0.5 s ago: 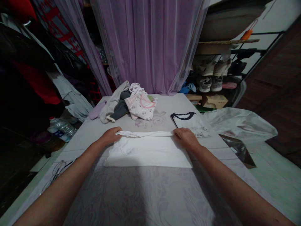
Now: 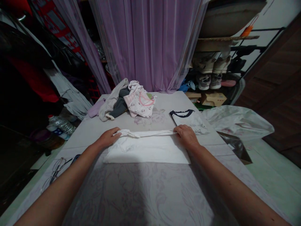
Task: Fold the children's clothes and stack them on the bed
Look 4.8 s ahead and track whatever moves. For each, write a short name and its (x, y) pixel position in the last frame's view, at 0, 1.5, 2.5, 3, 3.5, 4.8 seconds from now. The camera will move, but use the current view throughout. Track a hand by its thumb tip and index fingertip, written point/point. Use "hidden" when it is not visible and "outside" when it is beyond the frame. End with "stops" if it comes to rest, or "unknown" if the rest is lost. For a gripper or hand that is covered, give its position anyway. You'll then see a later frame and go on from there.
left hand: (121, 134)/(121, 136) (118, 133)/(115, 140) (130, 136)/(132, 132) (140, 139)/(142, 139) (141, 145)/(142, 145) (132, 145)/(130, 136)
right hand: (178, 135)/(174, 132) (173, 135)/(172, 136) (163, 133)/(161, 132) (164, 139)/(162, 139) (165, 143)/(166, 144) (167, 143)/(168, 134)

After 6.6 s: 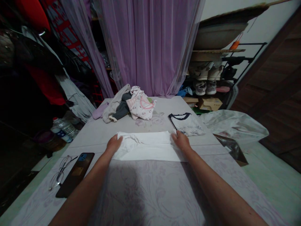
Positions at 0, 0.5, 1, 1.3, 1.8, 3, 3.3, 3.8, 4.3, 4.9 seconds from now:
plain white child's shirt: (148, 146) (160, 141) (160, 137) (159, 137) (157, 135) (149, 135) (152, 134) (151, 132) (148, 114) (142, 147)
left hand: (121, 136)/(121, 137) (138, 117)/(137, 114) (172, 162)/(175, 146) (170, 157)/(177, 145) (168, 142)/(170, 135) (135, 131)/(133, 129) (143, 133)/(141, 126) (150, 136)/(149, 131) (125, 127)/(132, 126) (135, 134)/(132, 133)
right hand: (173, 134)/(174, 135) (188, 140)/(188, 143) (188, 137)/(185, 138) (188, 138)/(188, 138) (180, 126)/(182, 128) (161, 127)/(163, 128) (164, 133)/(166, 135) (157, 132)/(157, 132) (145, 123)/(143, 120) (158, 136)/(158, 135)

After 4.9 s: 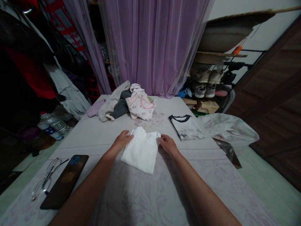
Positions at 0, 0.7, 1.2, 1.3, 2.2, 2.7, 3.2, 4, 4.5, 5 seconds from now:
plain white child's shirt: (141, 150) (142, 149) (154, 147) (155, 150) (153, 153) (150, 153) (153, 150) stops
left hand: (134, 136)/(131, 134) (135, 139)/(131, 141) (142, 143)/(138, 136) (141, 145)/(137, 136) (145, 145)/(145, 148) (138, 147)/(139, 139) (149, 148)/(146, 136) (141, 153)/(138, 142) (136, 163)/(136, 165) (139, 166)/(138, 165)
right hand: (158, 138)/(158, 137) (154, 146)/(156, 153) (164, 144)/(165, 142) (168, 147)/(168, 143) (146, 127)/(146, 129) (144, 129)/(143, 126) (154, 144)/(156, 135) (158, 157)/(161, 146) (163, 162)/(161, 154) (163, 162)/(161, 154)

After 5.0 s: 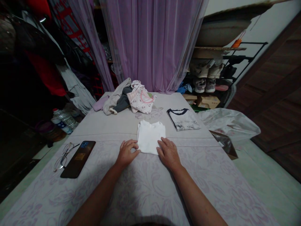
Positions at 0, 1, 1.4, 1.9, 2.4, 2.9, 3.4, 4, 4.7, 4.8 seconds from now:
left hand: (138, 150)/(137, 150) (136, 152)/(139, 144) (138, 149)/(143, 142) (140, 145)/(144, 140) (131, 148)/(134, 145) (133, 147)/(134, 148) (148, 138)/(146, 130) (147, 144)/(147, 135) (143, 133)/(138, 137) (144, 134)/(138, 137)
right hand: (159, 148)/(157, 142) (159, 148)/(158, 142) (159, 148)/(158, 142) (159, 148)/(158, 142) (159, 148)/(158, 142) (159, 148)/(158, 142) (154, 143)/(155, 134) (156, 146)/(156, 137) (161, 138)/(163, 141) (161, 139)/(163, 142)

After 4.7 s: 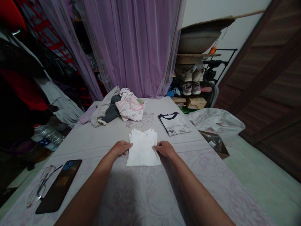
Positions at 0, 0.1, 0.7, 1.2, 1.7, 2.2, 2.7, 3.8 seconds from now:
plain white child's shirt: (143, 148) (143, 148) (168, 119) (176, 121) stops
left hand: (135, 144)/(130, 149) (136, 145)/(131, 149) (161, 116)/(156, 115) (172, 127)/(168, 121) (171, 124)/(165, 118) (166, 124)/(163, 116) (178, 129)/(169, 120) (144, 130)/(146, 126)
right hand: (155, 147)/(157, 150) (154, 148)/(157, 151) (177, 114)/(176, 113) (187, 122)/(185, 117) (187, 123)/(184, 119) (187, 123)/(183, 122) (174, 119)/(174, 115) (166, 129)/(165, 124)

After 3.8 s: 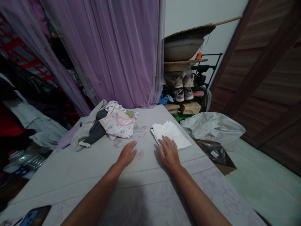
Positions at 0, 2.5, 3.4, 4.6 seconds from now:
pink-trimmed printed child's garment: (121, 124) (119, 158) (117, 161) (120, 160)
left hand: (136, 150)/(137, 143) (84, 166)/(90, 163) (91, 175)/(89, 166) (92, 169)/(93, 163)
right hand: (160, 147)/(158, 141) (147, 165)/(144, 164) (143, 171)/(138, 167) (139, 171)/(139, 168)

